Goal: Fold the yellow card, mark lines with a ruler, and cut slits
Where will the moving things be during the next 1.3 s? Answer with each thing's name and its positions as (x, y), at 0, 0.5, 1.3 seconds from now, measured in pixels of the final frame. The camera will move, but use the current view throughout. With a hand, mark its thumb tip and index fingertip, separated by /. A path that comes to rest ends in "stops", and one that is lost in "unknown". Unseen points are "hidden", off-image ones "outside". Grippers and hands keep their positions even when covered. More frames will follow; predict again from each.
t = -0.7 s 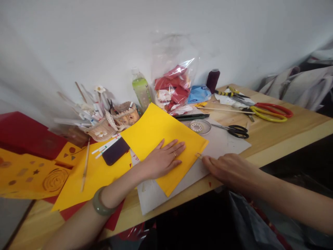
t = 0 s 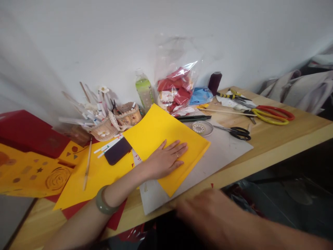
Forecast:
small clear scoring tool: (172, 206) (211, 143) (210, 107)
right hand: (188, 220)/(186, 222) (215, 144)/(220, 147) (217, 111)/(214, 107)

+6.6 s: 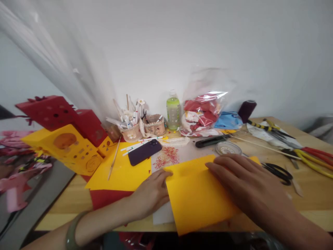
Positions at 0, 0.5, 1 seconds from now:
yellow card sheet: (208, 193) (199, 175) (194, 166)
left hand: (174, 196)/(180, 187) (168, 189)/(173, 180) (166, 189)/(171, 180)
right hand: (221, 179)/(208, 170) (199, 198)/(183, 183) (189, 180)/(176, 173)

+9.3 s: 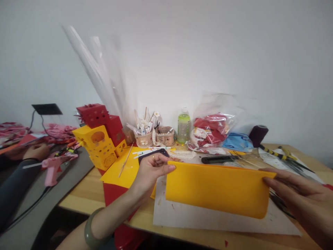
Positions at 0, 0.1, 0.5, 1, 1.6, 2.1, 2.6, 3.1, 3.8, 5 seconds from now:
yellow card sheet: (217, 187) (218, 189) (217, 188) (218, 191) (221, 190) (221, 188) (203, 171) (193, 180) stops
left hand: (177, 167)/(170, 164) (177, 165)/(170, 164) (173, 167)/(166, 164) (171, 170)/(164, 167) (171, 170)/(166, 168) (173, 173)/(168, 171) (167, 178)/(166, 180) (166, 194)/(167, 199) (166, 193)/(170, 196) (176, 185)/(190, 193)
right hand: (262, 178)/(261, 173) (263, 178)/(260, 173) (270, 179)/(261, 171) (274, 180)/(263, 173) (268, 181)/(266, 178) unknown

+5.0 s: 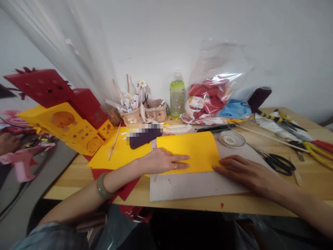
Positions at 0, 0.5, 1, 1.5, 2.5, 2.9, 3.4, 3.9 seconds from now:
left hand: (172, 161)/(187, 166) (173, 163)/(186, 166) (175, 165)/(185, 167) (174, 164)/(184, 168) (184, 163)/(180, 166) (185, 165)/(196, 166) (184, 165)/(199, 170) (186, 166)/(198, 171)
right hand: (233, 175)/(213, 168) (233, 174)/(212, 168) (232, 175)/(212, 167) (232, 173)/(212, 166) (225, 170)/(215, 166) (226, 167)/(216, 164) (233, 174)/(216, 169) (231, 170)/(218, 165)

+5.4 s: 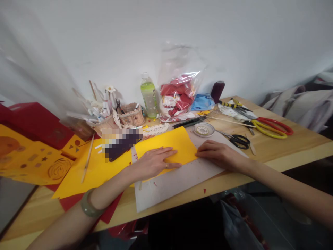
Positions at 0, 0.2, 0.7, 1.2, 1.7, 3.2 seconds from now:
right hand: (204, 156)/(194, 157) (205, 158)/(194, 158) (206, 160)/(192, 158) (197, 166)/(187, 163) (196, 167)/(188, 165) (165, 146)/(159, 139)

